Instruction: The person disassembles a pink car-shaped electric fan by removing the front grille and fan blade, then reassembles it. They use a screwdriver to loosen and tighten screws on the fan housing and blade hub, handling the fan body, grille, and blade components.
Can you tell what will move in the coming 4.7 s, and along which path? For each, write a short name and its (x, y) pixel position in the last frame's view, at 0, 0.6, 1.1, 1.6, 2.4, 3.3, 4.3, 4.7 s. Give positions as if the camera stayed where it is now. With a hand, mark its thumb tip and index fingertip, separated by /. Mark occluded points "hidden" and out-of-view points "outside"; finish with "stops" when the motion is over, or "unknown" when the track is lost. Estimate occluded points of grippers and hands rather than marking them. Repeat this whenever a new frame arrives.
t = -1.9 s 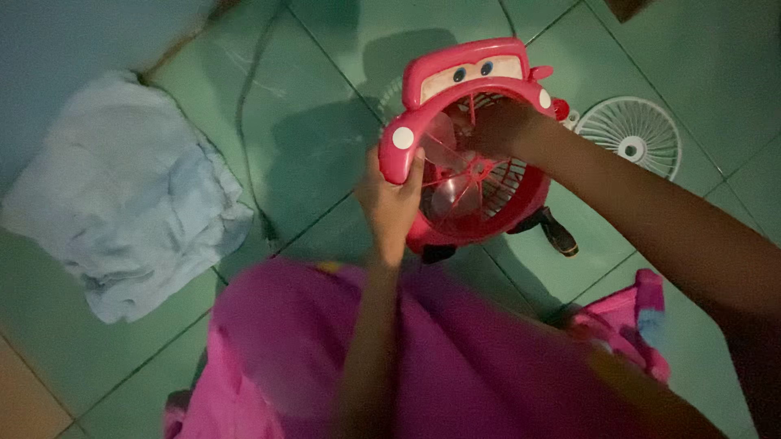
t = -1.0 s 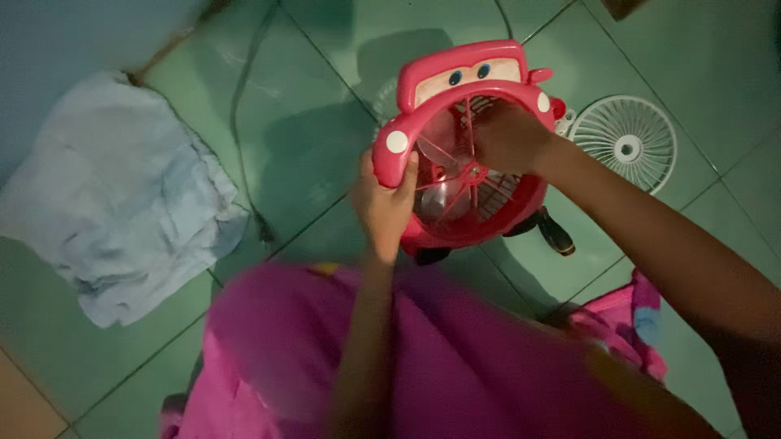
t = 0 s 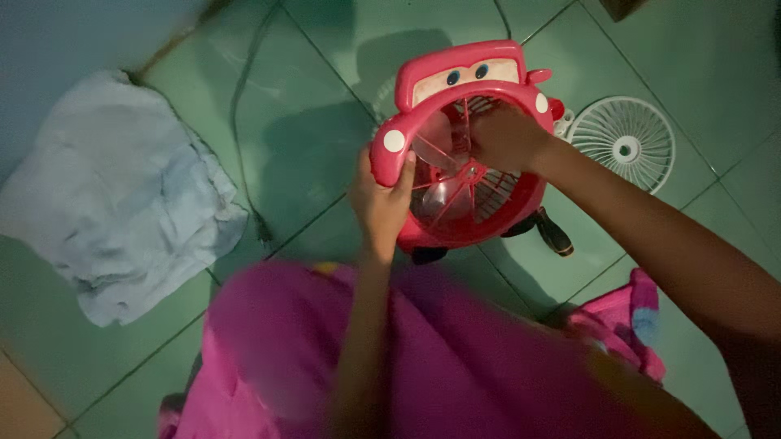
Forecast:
pink car-shaped electric fan: (463, 155) (461, 154) (458, 152) (461, 156) (445, 161) (459, 160) (404, 153) (384, 155)
left hand: (411, 154)/(385, 141) (408, 153)/(381, 143) (407, 156)/(384, 152) (407, 161)/(379, 149) (382, 168)/(359, 158) (436, 158)/(404, 114) (349, 134)/(325, 127) (319, 144)/(313, 140)
right hand: (470, 148)/(473, 140) (467, 146)/(471, 142) (465, 152)/(476, 142) (489, 138)/(466, 133) (552, 180)/(562, 171) (537, 186)/(528, 177) (525, 191)/(517, 189) (521, 193)/(510, 189)

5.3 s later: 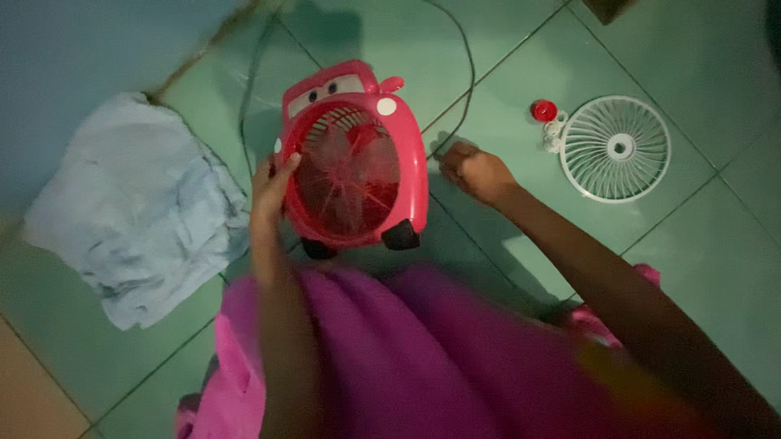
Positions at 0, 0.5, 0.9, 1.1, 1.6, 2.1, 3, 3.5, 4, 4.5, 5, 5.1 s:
pink car-shaped electric fan: (350, 162) (356, 162) (370, 164) (391, 170) (412, 178) stops
left hand: (298, 156)/(287, 156) (301, 156)/(288, 150) (312, 156)/(297, 153) (336, 159)/(319, 149) (359, 162)/(341, 151) (348, 160)/(338, 149) (351, 158)/(341, 148) (352, 160)/(339, 148) (353, 162)/(319, 144) (352, 162)/(326, 146) stops
right hand: (449, 174)/(445, 162) (457, 174)/(462, 159) (533, 194)/(530, 187) (540, 190)/(540, 186) (551, 178)/(551, 173) (536, 107)/(539, 101) (542, 91)/(549, 78) (535, 109)/(537, 86) (561, 103)/(567, 93) (541, 98)/(544, 99) (540, 107)/(545, 99) (538, 108)/(543, 97)

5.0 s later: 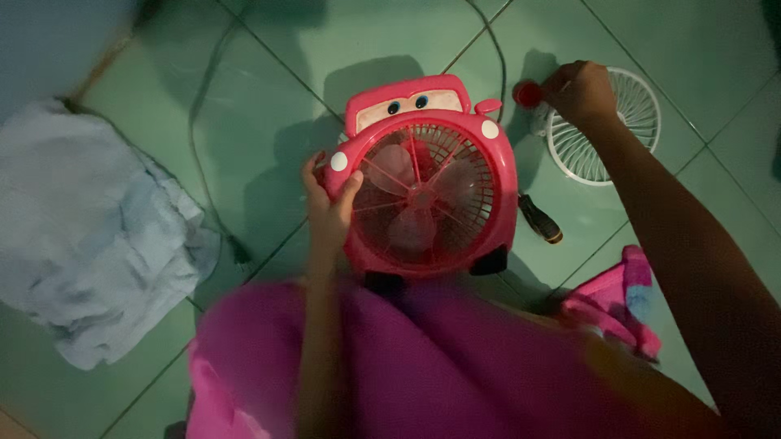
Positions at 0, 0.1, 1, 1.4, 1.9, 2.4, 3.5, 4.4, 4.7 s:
black and orange screwdriver: (537, 217) (537, 217) (535, 221) (594, 194) (463, 162) (454, 156) (444, 144) (406, 135) (404, 135)
left hand: (355, 174)/(320, 152) (356, 175)/(321, 152) (362, 176)/(338, 156) (362, 173)/(339, 149) (367, 176)/(342, 150) (380, 181)/(355, 151) (385, 178)/(359, 147) (366, 177)/(336, 151) (363, 176)/(337, 154)
right hand: (544, 97)/(549, 88) (543, 98)/(548, 86) (525, 236)/(549, 212) (586, 200)/(600, 190) (449, 183)/(473, 145) (440, 168)/(463, 136) (429, 156)/(452, 129) (411, 148)/(401, 117) (420, 159)/(365, 150)

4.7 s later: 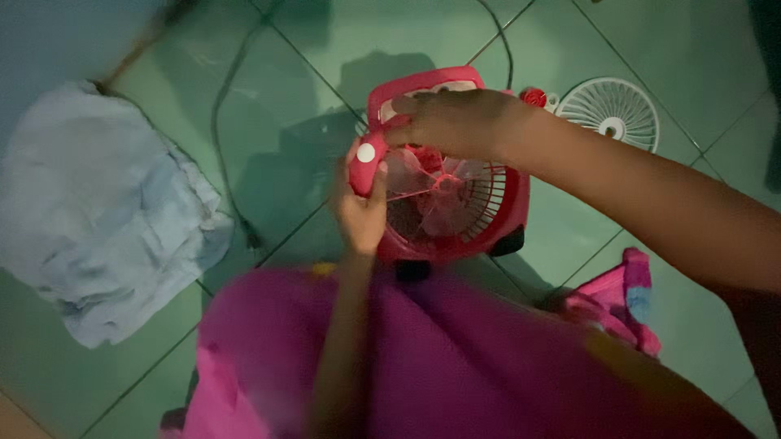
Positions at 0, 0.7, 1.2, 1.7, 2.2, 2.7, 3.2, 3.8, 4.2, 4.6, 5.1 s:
right hand: (441, 149)/(388, 137) (412, 121)/(449, 108) (435, 125)/(401, 118) (398, 117)/(414, 88) (405, 128)/(429, 105) (442, 142)/(393, 126) (398, 135)/(390, 95) (439, 122)/(443, 116) (442, 129)/(390, 117) (403, 108)/(448, 94) (431, 124)/(421, 104)

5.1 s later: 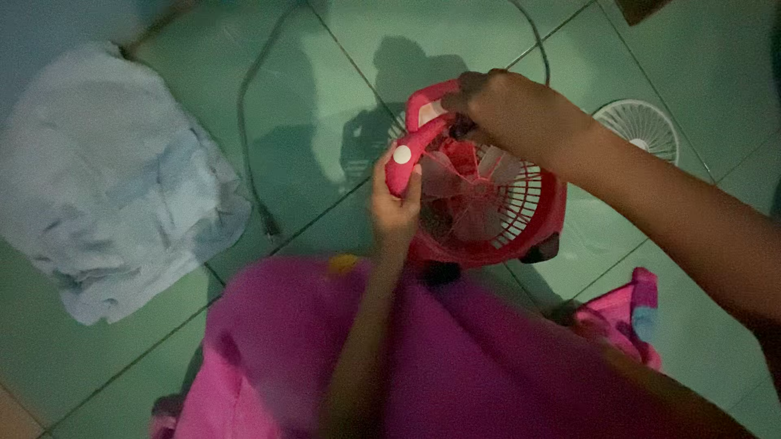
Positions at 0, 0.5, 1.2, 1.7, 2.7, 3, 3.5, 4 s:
left hand: (419, 170)/(394, 144) (416, 170)/(395, 144) (419, 170)/(393, 143) (414, 171)/(392, 146) (411, 166)/(389, 141) (416, 168)/(354, 141) (417, 169)/(367, 137) (413, 165)/(384, 131)
right hand: (470, 132)/(462, 112) (443, 139)/(447, 97) (446, 127)/(473, 108) (443, 135)/(464, 106) (428, 123)/(468, 82) (430, 116)/(488, 123) (458, 151)/(441, 117) (440, 135)/(442, 106)

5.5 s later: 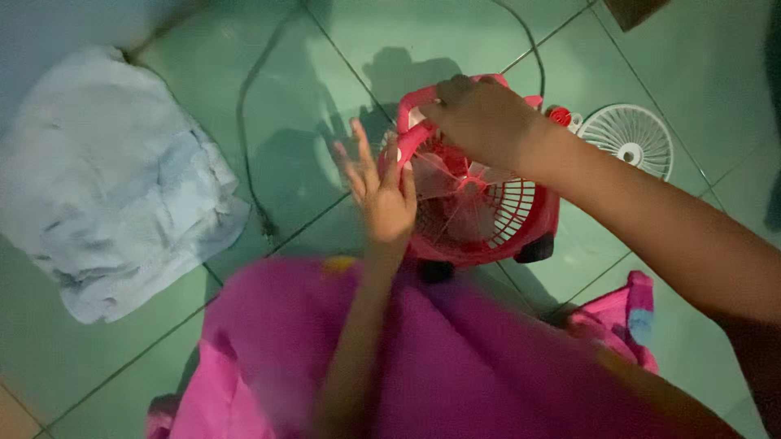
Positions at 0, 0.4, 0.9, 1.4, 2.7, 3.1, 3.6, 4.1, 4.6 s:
left hand: (407, 166)/(397, 131) (404, 164)/(392, 128) (405, 166)/(391, 130) (405, 168)/(392, 132) (421, 169)/(398, 128) (405, 173)/(400, 126) (411, 170)/(400, 127) (409, 167)/(402, 124) (415, 171)/(373, 146)
right hand: (452, 133)/(432, 106) (444, 154)/(428, 109) (437, 129)/(449, 114) (465, 154)/(430, 148) (432, 144)/(420, 118) (438, 128)/(457, 107) (456, 156)/(440, 139) (440, 139)/(460, 100) (467, 141)/(455, 117)

